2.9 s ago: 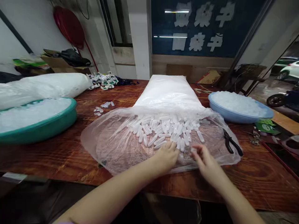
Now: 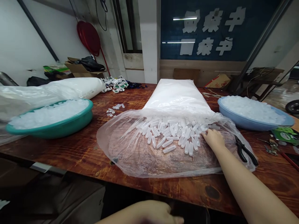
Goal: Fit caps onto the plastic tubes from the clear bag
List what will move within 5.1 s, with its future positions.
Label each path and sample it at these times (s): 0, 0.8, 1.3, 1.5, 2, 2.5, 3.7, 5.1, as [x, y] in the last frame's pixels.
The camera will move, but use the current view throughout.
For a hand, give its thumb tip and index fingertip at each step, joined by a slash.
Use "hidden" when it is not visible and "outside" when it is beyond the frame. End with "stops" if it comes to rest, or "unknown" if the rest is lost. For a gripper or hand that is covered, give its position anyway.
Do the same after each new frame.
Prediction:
translucent plastic tube: [169, 149] [185, 172] [176, 200] [177, 210] [181, 195] [186, 210] hidden hidden
small translucent cap: [204, 133] [191, 173] [183, 203] [186, 200] [190, 196] [194, 213] hidden hidden
small translucent cap: hidden hidden hidden hidden hidden hidden [206, 128] [208, 135]
left hand: outside [178, 177]/[182, 174] [174, 202]/[176, 208] [175, 205]/[181, 222] [182, 204]/[184, 201] [183, 216]/[185, 218] [174, 163]/[184, 161] [179, 146]/[202, 152]
right hand: [200, 130]/[205, 134] [192, 176]/[188, 170] [192, 215]/[180, 200] unknown

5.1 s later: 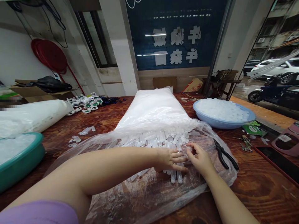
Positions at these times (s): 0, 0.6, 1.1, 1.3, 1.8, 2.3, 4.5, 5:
bunch of translucent plastic tubes: [177, 174] [179, 176] [182, 184] [179, 178] [151, 196] outside hidden hidden
translucent plastic tube: [173, 177] [173, 177] [173, 177] [173, 177] [173, 177] [173, 177] [173, 177] [158, 208]
small translucent cap: [189, 148] [188, 149] [187, 150] [188, 149] [165, 176] outside hidden hidden
left hand: [161, 168]/[186, 170] [169, 171]/[178, 180] [175, 181]/[181, 179] [172, 179]/[179, 174] [153, 205]/[152, 200] outside unknown
right hand: [187, 149]/[185, 147] [187, 150]/[185, 148] [187, 150]/[185, 148] [187, 150]/[186, 147] [166, 179]/[162, 171] outside [160, 190]/[162, 183] [164, 207]/[158, 202]

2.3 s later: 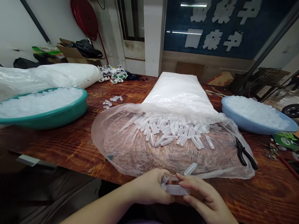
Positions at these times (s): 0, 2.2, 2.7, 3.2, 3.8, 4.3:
bunch of translucent plastic tubes: [171, 187] hidden hidden [170, 164] [163, 169] [160, 168]
translucent plastic tube: [190, 169] [190, 169] [178, 170] hidden hidden hidden
small translucent cap: hidden hidden hidden hidden [207, 132] [190, 136]
right hand: [185, 198]/[178, 188] [178, 159]/[179, 156] [179, 172]/[175, 167] [174, 171]/[173, 160] [204, 130]/[205, 128] [191, 139]/[189, 136]

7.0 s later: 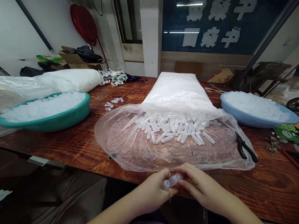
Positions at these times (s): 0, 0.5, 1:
bunch of translucent plastic tubes: [171, 182] [170, 190] [171, 186]
small translucent cap: [179, 177] [178, 191] [177, 185]
left hand: [175, 192]/[173, 187] [171, 201]/[168, 203] [171, 195]/[172, 199]
right hand: [181, 181]/[173, 176] [177, 183]/[178, 196] [176, 193]/[172, 188]

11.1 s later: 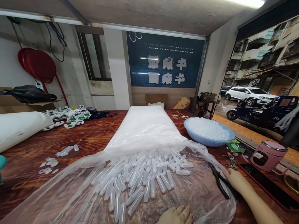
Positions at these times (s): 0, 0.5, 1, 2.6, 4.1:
clear plastic bag of tubes: [143, 150] [144, 151] [144, 151] [147, 139] [149, 142]
left hand: outside/[191, 218] outside unknown
right hand: [222, 171]/[226, 176] [235, 174]/[239, 176] [172, 150]/[172, 143] unknown

